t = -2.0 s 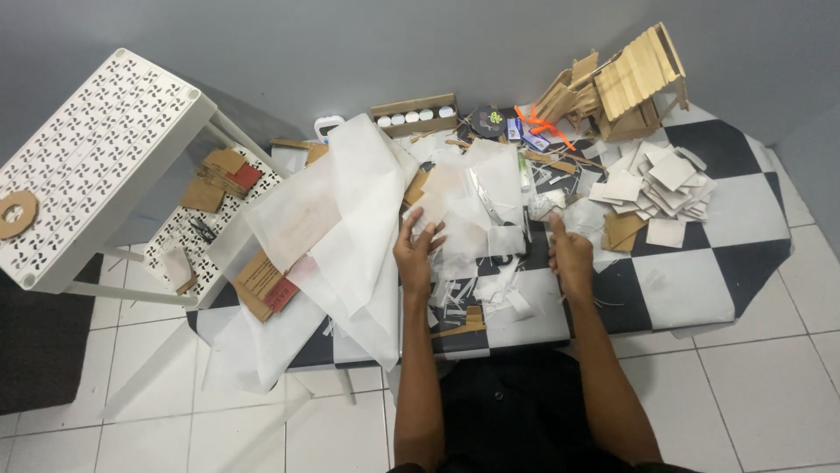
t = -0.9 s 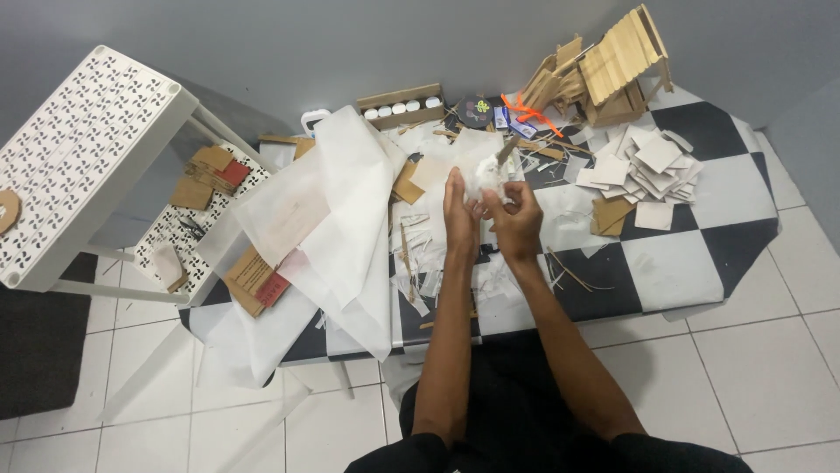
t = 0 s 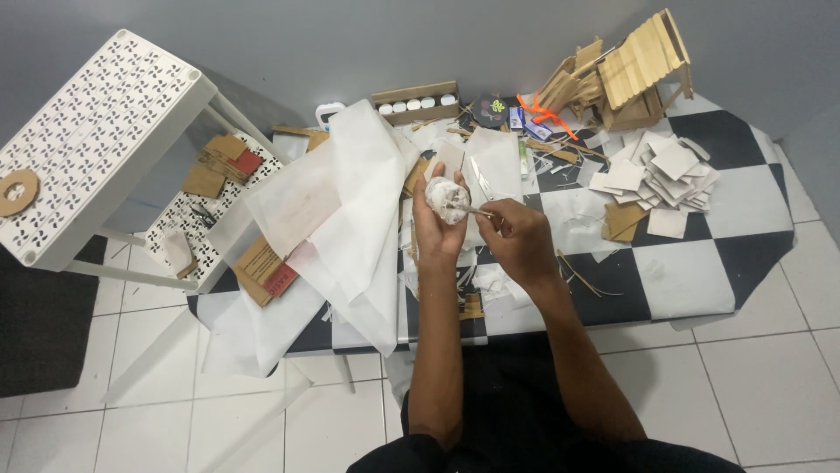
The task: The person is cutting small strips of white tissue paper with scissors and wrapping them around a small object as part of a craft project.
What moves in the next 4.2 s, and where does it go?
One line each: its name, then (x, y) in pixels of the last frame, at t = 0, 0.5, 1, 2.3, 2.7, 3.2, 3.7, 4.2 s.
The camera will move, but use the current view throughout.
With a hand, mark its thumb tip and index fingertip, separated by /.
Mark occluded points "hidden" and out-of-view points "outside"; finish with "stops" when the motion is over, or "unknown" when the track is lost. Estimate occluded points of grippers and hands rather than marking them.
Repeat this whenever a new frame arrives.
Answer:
small white glue container: (448, 200) (441, 192) (447, 195) (445, 195) (451, 193) (536, 195) (572, 207) (572, 207)
flat glue spreader stick: (475, 212) (474, 216) (480, 206) (477, 221) (494, 216) (555, 218) (589, 225) (594, 151)
small grey-white square card: (449, 159) (449, 159) (449, 159) (449, 159) (449, 159) (449, 159) (449, 159) (490, 98)
left hand: (423, 176)/(441, 165) (404, 171)/(422, 160) (423, 169)/(424, 159) (423, 168)/(421, 161) (427, 169)/(434, 164) (516, 178)/(515, 175) (539, 198)/(538, 173) (493, 101)/(465, 90)
right hand: (478, 214)/(480, 210) (482, 224)/(483, 227) (496, 217)/(491, 223) (494, 231)/(497, 247) (521, 221)/(514, 224) (573, 200)/(570, 210) (599, 213)/(594, 214) (624, 169)/(606, 170)

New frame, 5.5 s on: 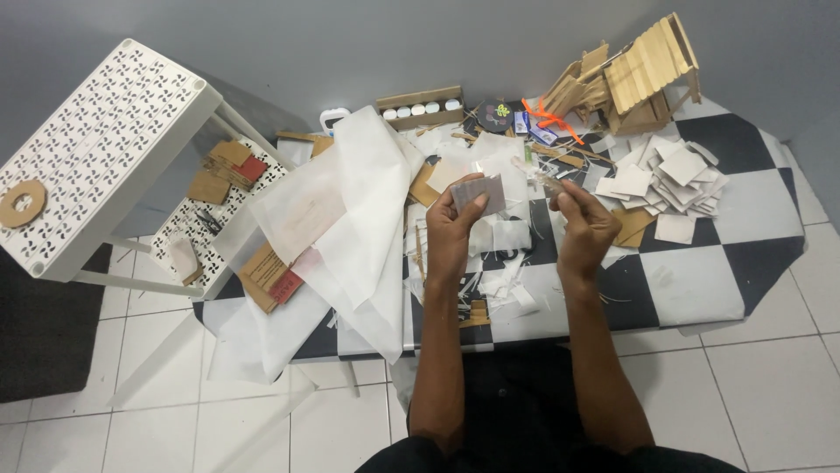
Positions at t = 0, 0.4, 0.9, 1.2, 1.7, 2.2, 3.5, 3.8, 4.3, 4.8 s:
flat glue spreader stick: (541, 177) (521, 191) (529, 190) (515, 203) (532, 196) (530, 190) (513, 194) (506, 199) (517, 189) (524, 186)
small grey-white square card: (479, 197) (483, 199) (471, 197) (461, 197) (456, 196) (454, 193) (446, 184) (444, 187) (446, 187) (449, 192)
left hand: (486, 198)/(478, 174) (493, 198)/(487, 181) (480, 196)/(468, 181) (466, 192)/(453, 185) (460, 192)/(447, 186) (459, 189)/(442, 185) (449, 176)/(440, 172) (445, 181)/(435, 177) (457, 182)/(444, 181) (462, 190)/(445, 191)
right hand: (562, 194)/(565, 180) (544, 204)/(546, 193) (555, 206)/(558, 193) (540, 216)/(539, 203) (562, 210)/(562, 197) (552, 205)/(554, 194) (533, 207)/(527, 199) (529, 209)/(523, 201) (539, 205)/(533, 195) (546, 200)/(543, 192)

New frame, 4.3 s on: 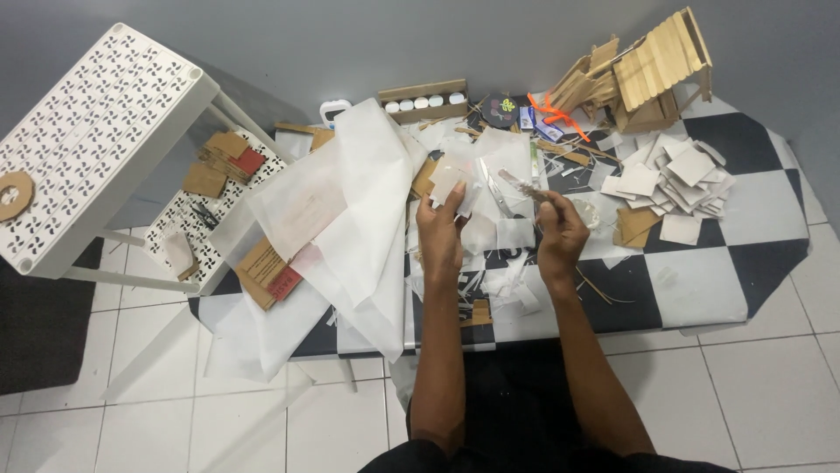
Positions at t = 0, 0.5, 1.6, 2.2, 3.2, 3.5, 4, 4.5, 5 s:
flat glue spreader stick: (524, 188) (530, 184) (505, 206) (497, 202) (497, 205) (500, 204) (499, 204) (511, 196) (501, 212)
small grey-white square card: (451, 185) (454, 191) (454, 196) (449, 198) (397, 202) (396, 204) (445, 206) (459, 209) (452, 202)
large white tissue paper sheet: (339, 213) (339, 213) (339, 213) (339, 213) (348, 200) (357, 204) stops
left hand: (464, 181)/(450, 179) (468, 189)/(451, 189) (457, 181)/(447, 183) (455, 187)/(440, 191) (410, 197)/(399, 197) (409, 197)/(400, 201) (445, 200)/(432, 199) (458, 201)/(445, 201) (449, 199)/(436, 208)
right hand: (546, 204)/(540, 194) (553, 199)/(550, 191) (530, 214)/(522, 207) (525, 212)/(518, 204) (520, 214)/(514, 207) (523, 214)/(517, 206) (525, 214)/(518, 207) (536, 206)/(531, 199) (526, 216)/(517, 211)

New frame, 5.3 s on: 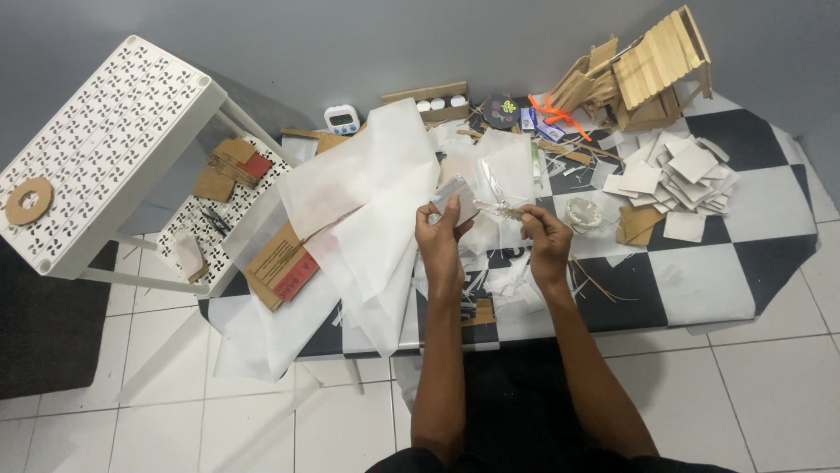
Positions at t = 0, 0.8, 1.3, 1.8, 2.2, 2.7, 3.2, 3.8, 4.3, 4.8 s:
small white glue container: (583, 214) (583, 214) (583, 214) (583, 214) (582, 223) (575, 217) (570, 234) stops
flat glue spreader stick: (503, 210) (506, 212) (505, 208) (609, 205) (601, 222) (592, 242) (583, 260) stops
small grey-white square card: (454, 201) (458, 202) (457, 200) (433, 207) (451, 220) (452, 225) (467, 185) (461, 181) (463, 199) (463, 199)
small square of white tissue paper: (513, 234) (513, 234) (513, 234) (513, 234) (513, 234) (513, 234) (515, 215) (496, 191) (472, 199) (465, 198)
left hand: (454, 196)/(440, 207) (462, 196)/(446, 207) (462, 194)/(447, 207) (437, 208)/(424, 211) (451, 219)/(445, 218) (448, 222)/(446, 218) (460, 184)/(460, 178) (456, 185)/(454, 178) (459, 200)/(457, 191) (458, 190)/(452, 185)
right hand: (526, 216)/(517, 211) (528, 217)/(519, 212) (529, 215)/(520, 209) (639, 205)/(631, 200) (602, 218)/(596, 209) (592, 203)/(590, 185) (521, 225)/(510, 207) (505, 187)/(503, 200) (485, 194)/(492, 198) (476, 190)/(487, 191)

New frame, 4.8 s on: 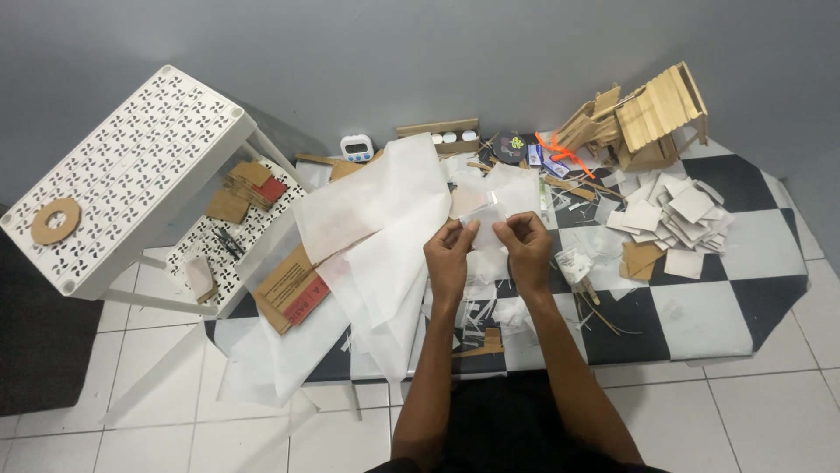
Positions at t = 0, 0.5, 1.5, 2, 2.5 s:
small grey-white square card: (483, 230) (491, 231) (498, 234) (497, 233) (504, 243)
small square of white tissue paper: (487, 230) (492, 231) (502, 235) (501, 234) (508, 244)
left hand: (479, 222)/(472, 217) (482, 226)/(478, 219) (489, 235)/(481, 233) (495, 247)/(482, 226) (502, 255)/(491, 231)
right hand: (496, 223)/(506, 224) (500, 227)/(508, 220) (515, 234)/(516, 230) (515, 233)/(514, 225) (516, 215)/(513, 215)

